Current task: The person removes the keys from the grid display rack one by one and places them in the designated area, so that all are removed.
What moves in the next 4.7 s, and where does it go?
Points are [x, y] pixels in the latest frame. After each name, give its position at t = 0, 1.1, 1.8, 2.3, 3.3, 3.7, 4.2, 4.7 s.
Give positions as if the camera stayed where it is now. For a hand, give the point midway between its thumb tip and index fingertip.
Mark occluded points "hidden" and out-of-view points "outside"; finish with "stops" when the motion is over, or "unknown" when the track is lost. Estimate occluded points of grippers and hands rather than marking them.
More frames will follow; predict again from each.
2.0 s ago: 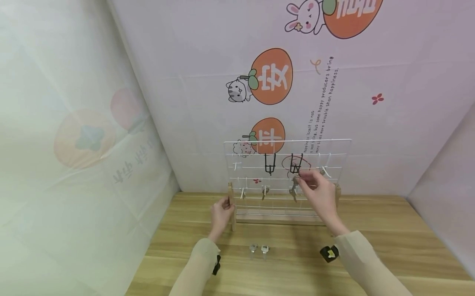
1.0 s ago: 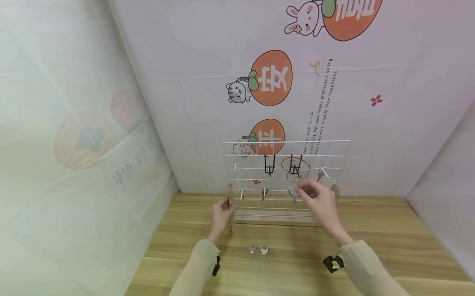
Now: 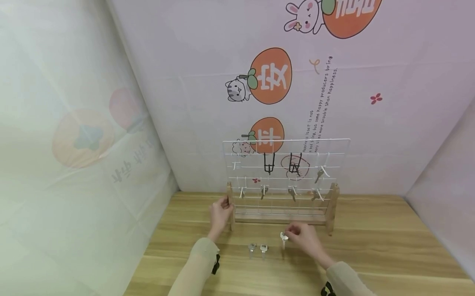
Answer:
silver key: [284, 239] [276, 249] stops
right hand: [290, 233] [281, 244] [281, 244] [281, 245] [283, 244] [287, 236] [295, 220] [309, 208]

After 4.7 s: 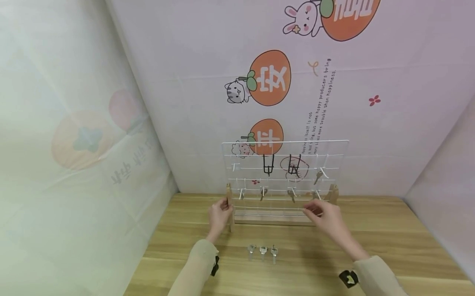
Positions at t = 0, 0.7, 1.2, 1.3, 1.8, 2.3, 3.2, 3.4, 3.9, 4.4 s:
silver key: [318, 176] [318, 176] [318, 176] [318, 176] [318, 176] [318, 177] [317, 176] [317, 176] [320, 179] [322, 185]
right hand: [308, 209] [331, 183] [331, 175] [330, 175] [328, 174] [327, 175] [325, 174] [325, 174] [328, 177] [330, 182]

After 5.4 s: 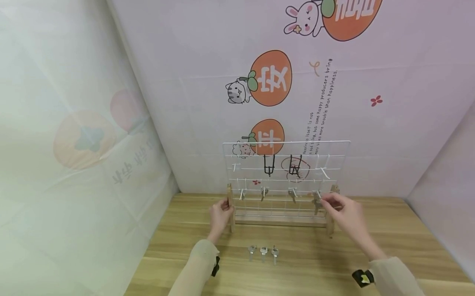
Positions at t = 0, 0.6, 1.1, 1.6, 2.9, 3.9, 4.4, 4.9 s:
silver key: [317, 203] [299, 237] [293, 252] [290, 253] [286, 254] stops
right hand: [325, 201] [306, 232] [299, 247] [295, 248] stops

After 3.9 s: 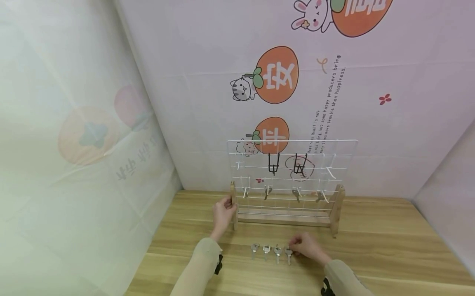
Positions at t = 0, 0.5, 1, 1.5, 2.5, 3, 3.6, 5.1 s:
right hand: [295, 248] [296, 249] [295, 247] [288, 233] [263, 205] [256, 200] [252, 195] [251, 193]

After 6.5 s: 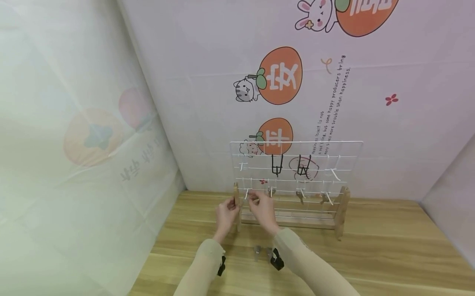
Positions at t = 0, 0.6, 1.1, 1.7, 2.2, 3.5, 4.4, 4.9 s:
silver key: [247, 201] [246, 206] [245, 212] [261, 228] [280, 241] [302, 256] stops
right hand: [252, 196] [252, 200] [252, 206] [267, 224] [286, 235] [308, 250] stops

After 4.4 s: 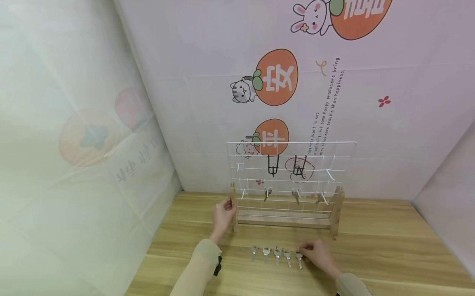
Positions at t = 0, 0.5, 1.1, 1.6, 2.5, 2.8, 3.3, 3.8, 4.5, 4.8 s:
right hand: [304, 251] [305, 251] [304, 251] [305, 251] [308, 253] [308, 251] [300, 233] [285, 215] [278, 197] [276, 193]

